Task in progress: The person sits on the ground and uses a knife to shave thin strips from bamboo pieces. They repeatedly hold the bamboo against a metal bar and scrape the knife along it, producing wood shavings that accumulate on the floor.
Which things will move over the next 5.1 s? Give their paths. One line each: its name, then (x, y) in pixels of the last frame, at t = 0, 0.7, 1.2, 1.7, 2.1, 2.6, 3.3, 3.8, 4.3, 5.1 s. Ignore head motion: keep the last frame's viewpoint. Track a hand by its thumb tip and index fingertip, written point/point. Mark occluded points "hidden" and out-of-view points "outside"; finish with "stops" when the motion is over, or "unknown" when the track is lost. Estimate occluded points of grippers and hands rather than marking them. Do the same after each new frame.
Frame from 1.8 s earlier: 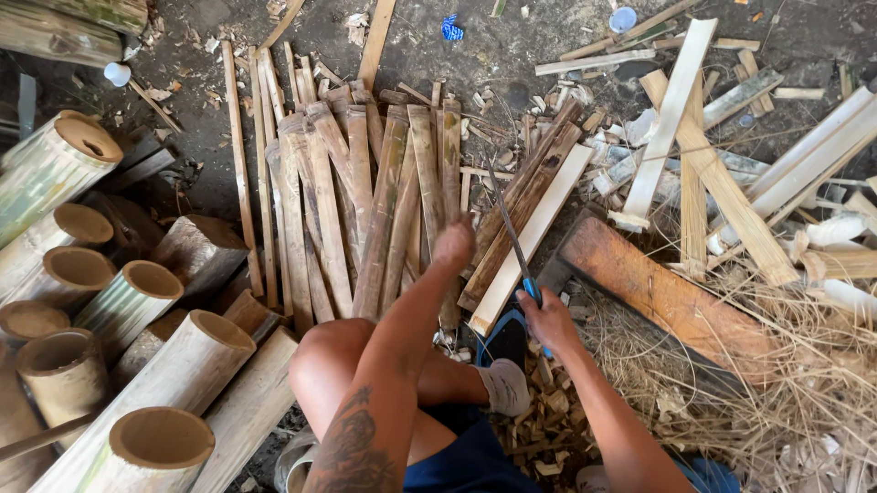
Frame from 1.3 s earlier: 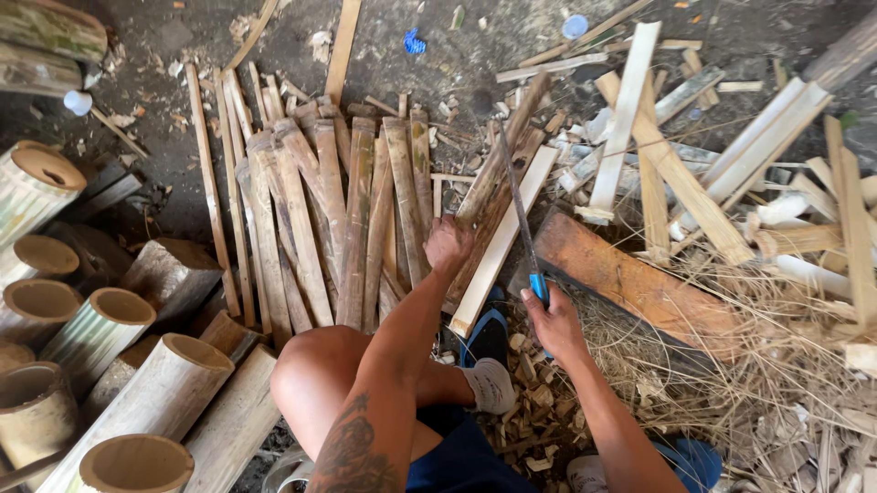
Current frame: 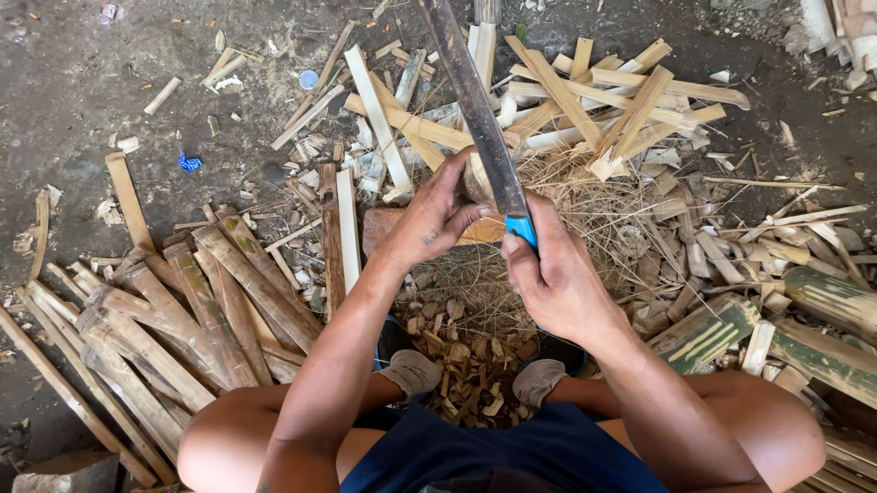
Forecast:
long knife with blue handle: (482, 130) (462, 113) (473, 94) (484, 137) (432, 140) (446, 183) (461, 212) (418, 201) (446, 207) (431, 204)
brown bamboo slat: (477, 178) (476, 175) (474, 164) (457, 174) (464, 170) (485, 172) (434, 112) (345, 153) (423, 179) (353, 135)
thin pale bamboo strip: hidden hidden hidden hidden hidden hidden hidden (358, 118) (441, 106) (387, 83)
left hand: (490, 212)/(481, 145) (484, 199)/(472, 139) (477, 197)/(441, 134) (435, 7)/(407, 40) (383, 38)/(355, 81) (414, 94)/(385, 137) (416, 51)/(409, 33) (268, 65)/(277, 83) (427, 66)/(428, 46) (271, 64)/(279, 44)
right hand: (510, 239)/(508, 195) (533, 232)/(539, 212) (545, 207)/(550, 193) (529, 202)/(532, 168) (530, 223)/(529, 215) (496, 211)/(489, 193) (473, 234)/(479, 223) (415, 265)/(424, 261) (448, 235)/(458, 225) (422, 248)/(430, 245)

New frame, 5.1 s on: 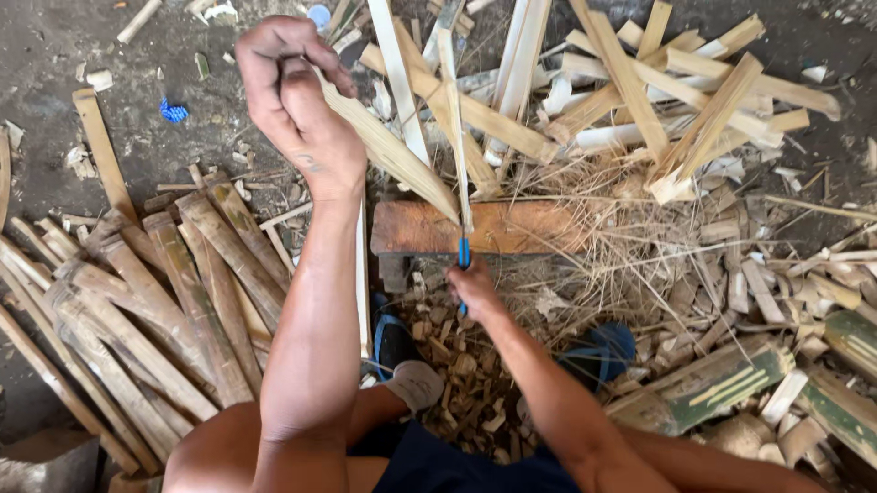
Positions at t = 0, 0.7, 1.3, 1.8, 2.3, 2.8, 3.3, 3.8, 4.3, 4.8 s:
long knife with blue handle: (462, 219) (489, 65) (574, 141) (494, 212) (506, 239) (462, 197) (471, 176) (475, 214) (501, 252) (494, 241)
brown bamboo slat: (391, 153) (477, 217) (455, 172) (489, 169) (446, 215) (478, 261) (484, 242) (460, 246) (475, 243) (475, 233)
thin pale bamboo strip: (454, 116) (633, 132) stops
left hand: (300, 75)/(315, 52) (574, 138)/(594, 127) (441, 145)/(466, 132) (455, 148)/(480, 139) (400, 142)/(394, 130) (482, 236)/(457, 228) (470, 199)/(455, 196) (418, 198)/(409, 180) (451, 232)/(432, 171) (475, 191)/(449, 174)
right hand: (446, 268)/(455, 266) (508, 266)/(513, 253) (518, 242)/(520, 237) (501, 261)/(507, 254) (520, 307)/(519, 313) (533, 347)/(514, 350) (515, 321)/(503, 305) (508, 300)/(499, 297) (517, 295)/(509, 303) (509, 300)/(505, 296)

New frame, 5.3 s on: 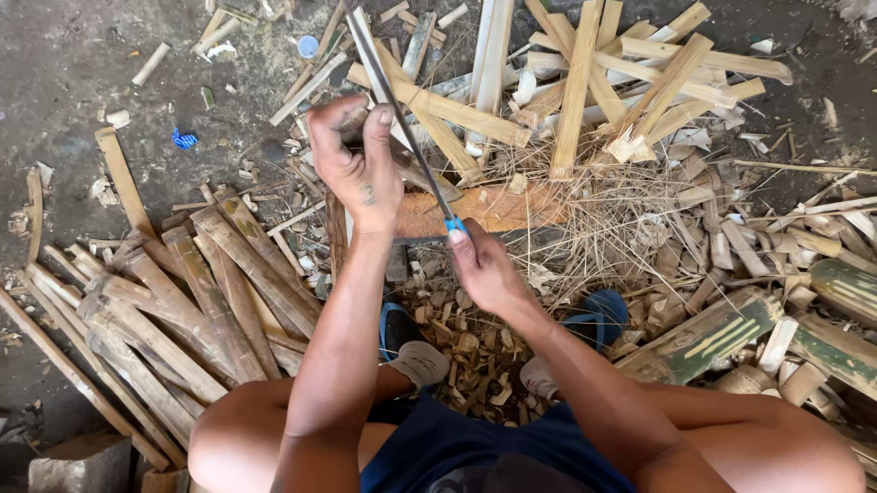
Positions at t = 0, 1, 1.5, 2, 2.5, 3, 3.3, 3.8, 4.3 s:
long knife with blue handle: (411, 144) (479, 217) (440, 166) (460, 215) (474, 213) (467, 217) (414, 143) (455, 214) (298, 285)
brown bamboo slat: (408, 164) (451, 116) (398, 135) (376, 165) (381, 145) (401, 142) (353, 124) (296, 111) (189, 262)
left hand: (391, 104)/(369, 103) (443, 148)/(423, 125) (373, 96)/(376, 76) (325, 114)/(353, 110) (368, 127)/(320, 84) (406, 111)/(366, 92) (384, 112)/(345, 99) (368, 150)/(344, 137) (262, 300)/(233, 308)
right hand: (461, 243)/(453, 254) (500, 269)/(496, 288) (473, 254)/(466, 269) (480, 246)/(472, 259) (491, 250)/(489, 265) (477, 241)/(476, 268) (453, 243)/(446, 259) (467, 255)/(465, 275) (353, 312)/(368, 326)

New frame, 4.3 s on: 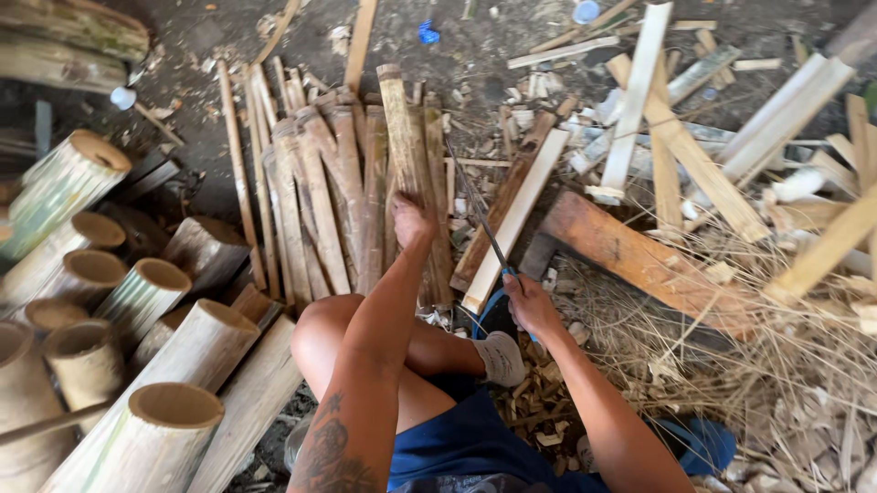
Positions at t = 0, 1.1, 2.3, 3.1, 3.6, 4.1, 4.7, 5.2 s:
long knife with blue handle: (480, 219) (529, 197) outside outside outside outside (816, 257) (781, 238)
brown bamboo slat: (401, 137) (402, 179) stops
dark brown bamboo slat: (504, 199) (520, 168) outside outside outside outside (859, 274) outside
left hand: (430, 205)/(404, 196) (497, 221)/(484, 217) (847, 350)/outside (854, 359)/outside (861, 350)/outside outside outside/(772, 166) (827, 174)/(761, 171)
right hand: (509, 274)/(509, 294) (538, 277)/(545, 285) outside outside outside outside (817, 345)/(818, 340) (771, 306)/(786, 282)

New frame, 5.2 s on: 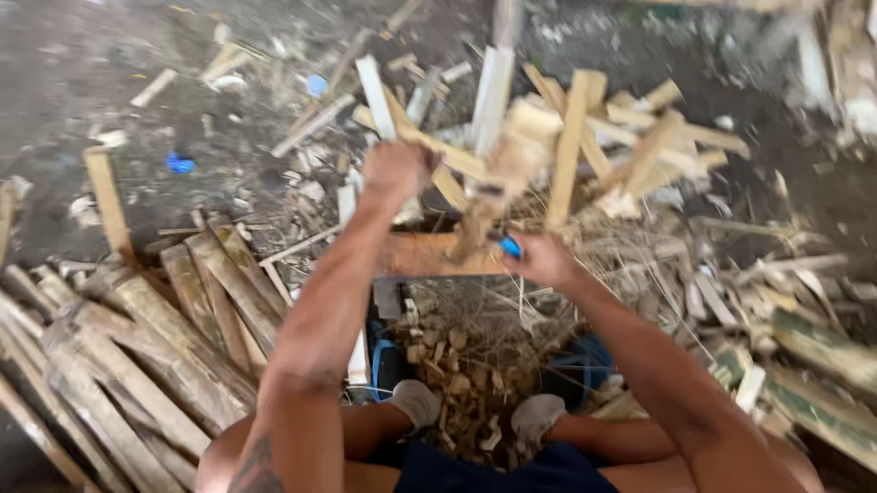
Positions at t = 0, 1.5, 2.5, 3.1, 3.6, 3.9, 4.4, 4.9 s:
long knife with blue handle: (466, 216) (447, 246) (425, 256) (475, 256) (476, 234) (439, 213) (482, 269) (467, 268)
dark brown bamboo slat: (496, 189) (419, 225) (326, 188) (359, 199) (390, 209) (424, 232) (430, 235) (415, 239)
thin pale bamboo strip: hidden (445, 154) (550, 139) stops
left hand: (451, 164)/(422, 180) (428, 136)/(440, 119) (208, 108)/(210, 76) (506, 129)/(527, 108) (351, 137)/(336, 123) (433, 197)/(411, 188) (418, 195)/(400, 191) (381, 187)/(372, 178)
right hand: (498, 262)/(494, 240) (461, 280)/(466, 271) (408, 305)/(416, 301) (453, 254)/(458, 243) (487, 293)/(491, 285) (492, 322)/(472, 321) (493, 309)/(488, 313) (471, 298)/(467, 314)

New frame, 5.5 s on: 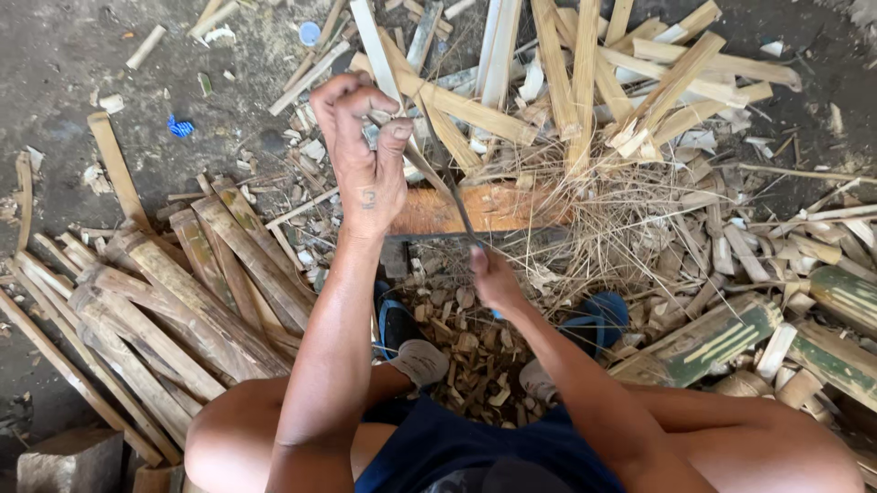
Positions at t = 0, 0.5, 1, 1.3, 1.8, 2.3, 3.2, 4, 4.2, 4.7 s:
long knife with blue handle: (452, 192) (416, 127) (478, 219) (497, 255) (483, 217) (457, 204) (473, 224) (426, 153) (467, 215) (371, 224)
dark brown bamboo slat: (422, 164) (408, 154) (372, 127) (399, 122) (393, 120) (370, 164) (371, 156) (365, 124) (359, 137) (255, 147)
left hand: (410, 118)/(394, 101) (386, 82)/(366, 81) (387, 112)/(320, 94) (392, 118)/(337, 87) (428, 136)/(418, 124) (313, 105)/(337, 104) (332, 123)/(325, 90) (388, 104)/(354, 96) (373, 108)/(347, 106) (302, 187)/(270, 184)
right hand: (475, 246)/(470, 258) (457, 226)/(449, 245) (495, 257)/(498, 277) (501, 266)/(501, 286) (498, 261)/(494, 281) (468, 240)/(463, 260) (485, 250)/(480, 272) (458, 248)/(453, 250) (477, 246)/(470, 258) (411, 269)/(420, 287)

